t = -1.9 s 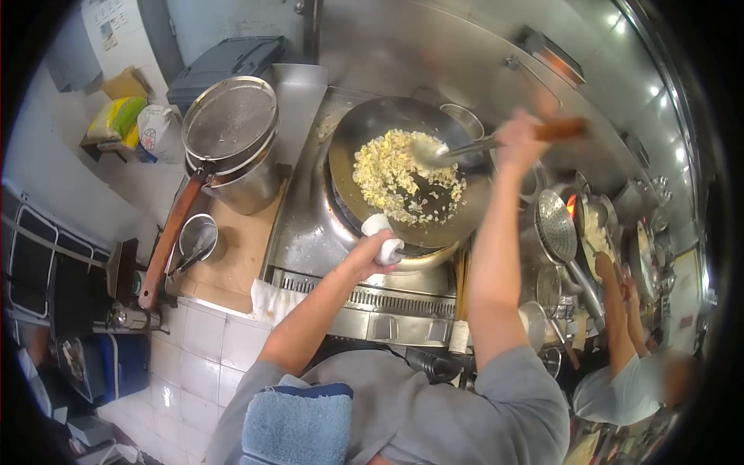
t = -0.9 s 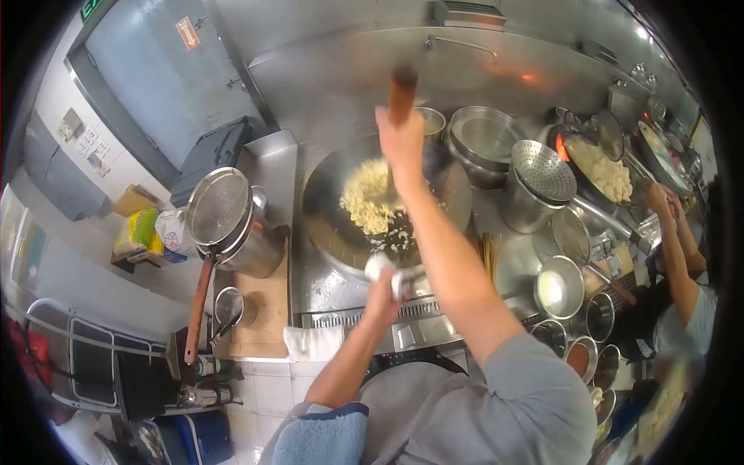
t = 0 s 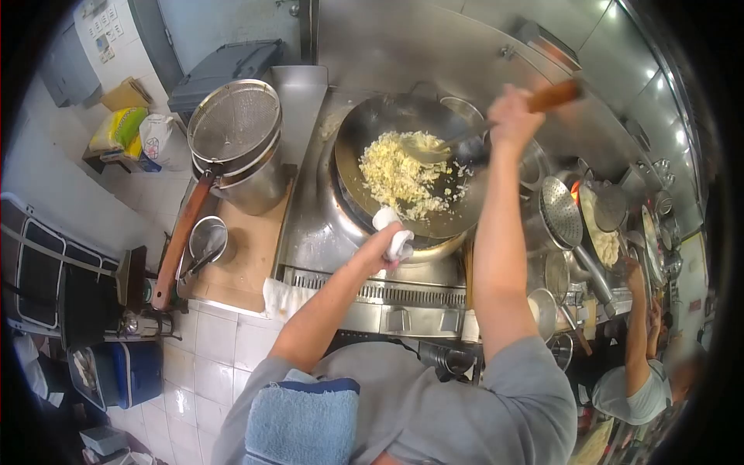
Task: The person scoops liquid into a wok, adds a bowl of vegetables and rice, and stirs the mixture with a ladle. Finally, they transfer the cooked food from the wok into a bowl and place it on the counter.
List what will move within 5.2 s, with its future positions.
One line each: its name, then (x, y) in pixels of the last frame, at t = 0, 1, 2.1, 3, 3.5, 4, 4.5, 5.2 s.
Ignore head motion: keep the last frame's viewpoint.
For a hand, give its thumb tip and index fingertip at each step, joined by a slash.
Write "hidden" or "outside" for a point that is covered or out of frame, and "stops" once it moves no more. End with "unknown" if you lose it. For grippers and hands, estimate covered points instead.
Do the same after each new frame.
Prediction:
black wok: (409, 169) (413, 166) (434, 209) (424, 198) (406, 210) (440, 209) (442, 199) (428, 178)
metal ladle with wooden handle: (486, 126) (505, 168) (507, 125) (464, 160) (508, 133) (469, 260) (472, 247) (472, 247)
small white folded cloth: (393, 232) (393, 232) (407, 310) (396, 260) (382, 303) (385, 267) (392, 227) (397, 234)
sauce squeeze bottle: (541, 425) (541, 425) (541, 425) (541, 425) (541, 425) (541, 425) (538, 423) (540, 269)
left hand: (403, 227)/(407, 236) (401, 227)/(407, 234) (417, 283)/(416, 277) (406, 272)/(406, 269) (391, 290)/(392, 281) (395, 264)/(401, 264) (401, 218)/(409, 224) (404, 227)/(408, 230)
right hand: (498, 83)/(507, 98) (518, 135)/(520, 147) (553, 110)/(555, 126) (505, 129)/(505, 144) (537, 111)/(542, 138) (497, 307)/(514, 287) (532, 418)/(547, 430) (538, 291)/(544, 243)

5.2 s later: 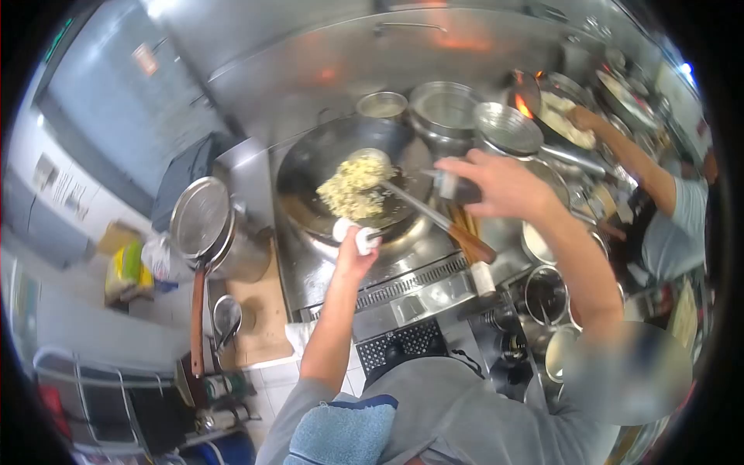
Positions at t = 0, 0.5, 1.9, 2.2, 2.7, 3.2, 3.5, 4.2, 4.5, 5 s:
black wok: (353, 177) (365, 172) (340, 177) (339, 174) (363, 174) (364, 178) (361, 186) (345, 178) stops
metal ladle with wooden handle: (421, 207) (421, 207) (417, 207) (420, 212) (436, 226) (451, 238) (438, 199) (364, 107) (362, 113) (379, 117)
small white folded cloth: (356, 235) (356, 234) (354, 234) (353, 233) (368, 239) (367, 243) (372, 256) (361, 233) stops
sauce squeeze bottle: (459, 187) (575, 210) hidden hidden hidden hidden (601, 328) stops
left hand: (358, 226)/(363, 227) (355, 223)/(365, 226) (358, 228)/(364, 228) (360, 224)/(363, 224) (377, 242)/(375, 239) (377, 244)/(377, 238) (375, 250)/(375, 247) (363, 224)/(373, 226) stops
right hand: (480, 208)/(452, 163) (561, 223)/(595, 183) (434, 239)/(424, 212) (453, 247)/(445, 240) (460, 252)/(456, 259) (480, 260)/(481, 265) (472, 235)/(466, 238) (343, 73)/(357, 82) (339, 75)/(350, 81) (349, 75)/(362, 79)

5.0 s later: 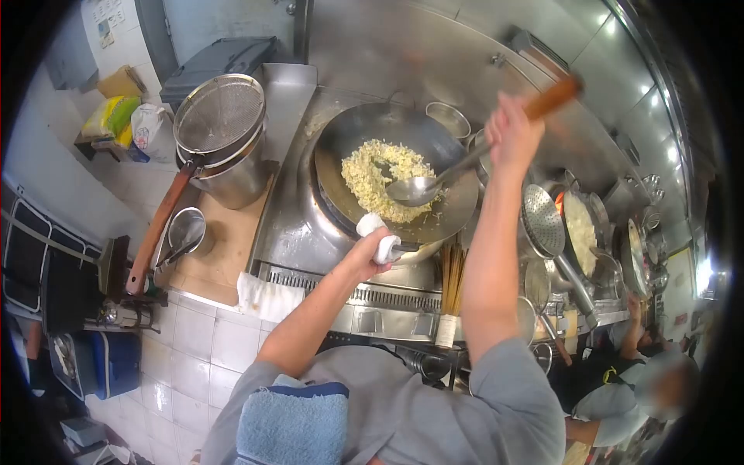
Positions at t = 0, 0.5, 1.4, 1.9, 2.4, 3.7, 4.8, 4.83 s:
black wok: (395, 174) (393, 173) (411, 183) (395, 193) (393, 185) (387, 165) stops
metal ladle with wooden handle: (479, 151) (496, 166) (486, 154) (514, 151) (476, 135) (443, 116) (455, 123) (460, 125)
small white folded cloth: (379, 236) (380, 236) (387, 250) (368, 280) (369, 259) (363, 227) stops
left hand: (390, 231)/(394, 236) (388, 231)/(393, 237) (392, 256)/(388, 252) (379, 265)/(379, 262) (372, 262)/(372, 259) (373, 225)/(377, 234) stops
right hand: (492, 98)/(500, 111) (510, 126)/(518, 144) (502, 112)/(507, 127) (515, 105)/(520, 119) (487, 97)/(491, 110) (472, 72)/(481, 83) (485, 89)/(492, 102) (486, 87)/(494, 100)

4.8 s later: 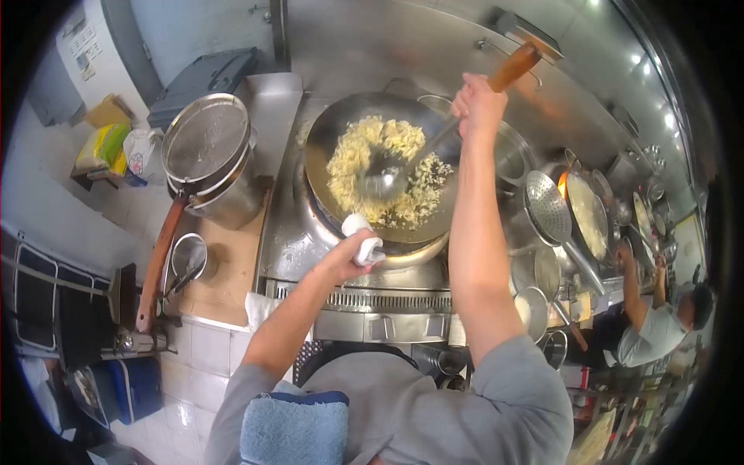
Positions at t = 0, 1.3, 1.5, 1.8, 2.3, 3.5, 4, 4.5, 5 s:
black wok: (385, 169) (387, 190) (397, 187) (399, 198) (390, 174) (378, 173) (383, 170) (385, 185) (394, 208)
metal ladle with wooden handle: (451, 124) (474, 132) (492, 187) (506, 178) (451, 158) (445, 171) (450, 133) (477, 198) (481, 143)
small white folded cloth: (363, 238) (375, 271) (371, 250) (374, 273) (363, 238) (364, 239) (362, 238) (373, 253) (379, 295)
left hand: (374, 235)/(376, 240) (383, 277)/(380, 266) (377, 259)/(379, 258) (382, 270)/(383, 267) (371, 232)/(375, 236) (374, 236)/(380, 243) (376, 236)/(379, 237) (383, 261)/(382, 254) (390, 290)/(393, 282)
right hand: (474, 80)/(484, 94) (496, 90)/(502, 106) (501, 121)/(509, 139) (512, 123)/(508, 137) (469, 107)/(475, 124) (480, 144)/(485, 166) (486, 91)/(491, 102) (497, 130)/(503, 151) (498, 98)/(510, 116)

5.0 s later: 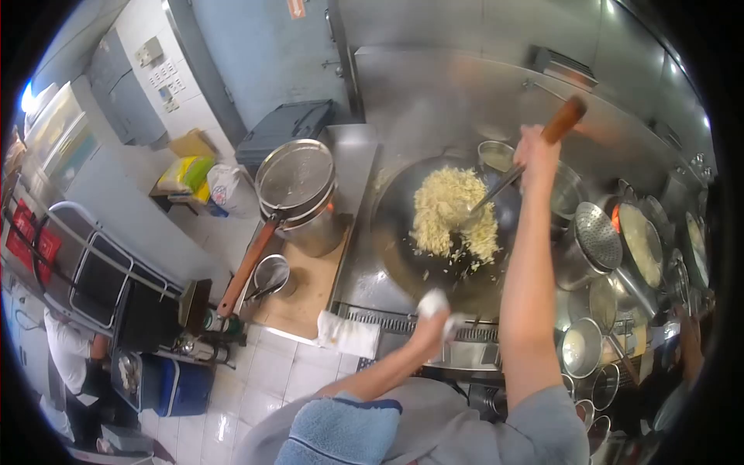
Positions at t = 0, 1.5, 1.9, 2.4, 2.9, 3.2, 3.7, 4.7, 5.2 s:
black wok: (453, 236) (447, 239) (453, 210) (445, 208) stops
metal ladle with wooden handle: (514, 172) (529, 127) (511, 184) (484, 161) (477, 151) (474, 149) (489, 140) (473, 159) (474, 161)
small white folded cloth: (438, 312) (424, 315) (428, 263) stops
left hand: (448, 306)/(452, 301) (432, 304)/(433, 299) (437, 261)/(440, 268) (437, 261)/(442, 270) (438, 260)/(441, 266) (438, 264)/(441, 271) (437, 262)/(441, 269) (442, 276)/(442, 267) (438, 260)/(443, 265)
right hand: (523, 133)/(533, 146) (537, 78)/(541, 91) (511, 143)/(520, 158) (487, 116)/(496, 123) (477, 106)/(489, 113) (472, 107)/(483, 114) (482, 105)/(494, 111) (476, 114)/(487, 117) (473, 120)/(482, 126)

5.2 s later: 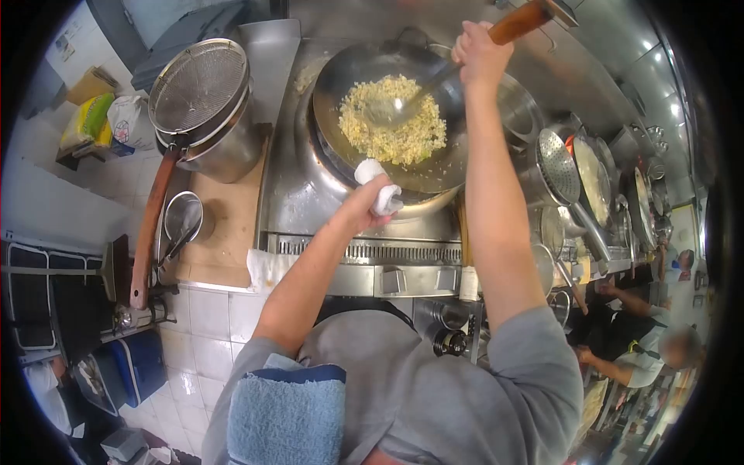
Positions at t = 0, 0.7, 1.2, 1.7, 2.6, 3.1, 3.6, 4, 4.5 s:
black wok: (394, 119) (403, 152) (419, 137) (410, 155) (406, 113) (397, 115) (400, 113) (400, 114) (427, 139)
metal ladle with wooden handle: (458, 63) (512, 67) (504, 116) (534, 77) (498, 101) (471, 83) (491, 103) (496, 77) (533, 95)
small white folded cloth: (378, 186) (388, 257) (396, 196) (387, 260) (378, 185) (379, 185) (379, 185) (378, 185) (410, 224)
left hand: (389, 177)/(393, 183) (405, 230)/(398, 216) (402, 214)/(400, 203) (399, 241)/(399, 234) (389, 180)/(394, 189) (389, 182)/(393, 191) (390, 186)/(393, 189) (391, 178)/(390, 182) (414, 228)/(408, 221)
right hand: (467, 15)/(478, 25) (532, 20)/(537, 33) (518, 72)/(512, 83) (542, 38)/(547, 56) (514, 47)/(519, 65) (491, 33)/(502, 52) (516, 67)/(526, 87) (507, 34)/(518, 49) (542, 62)/(546, 81)

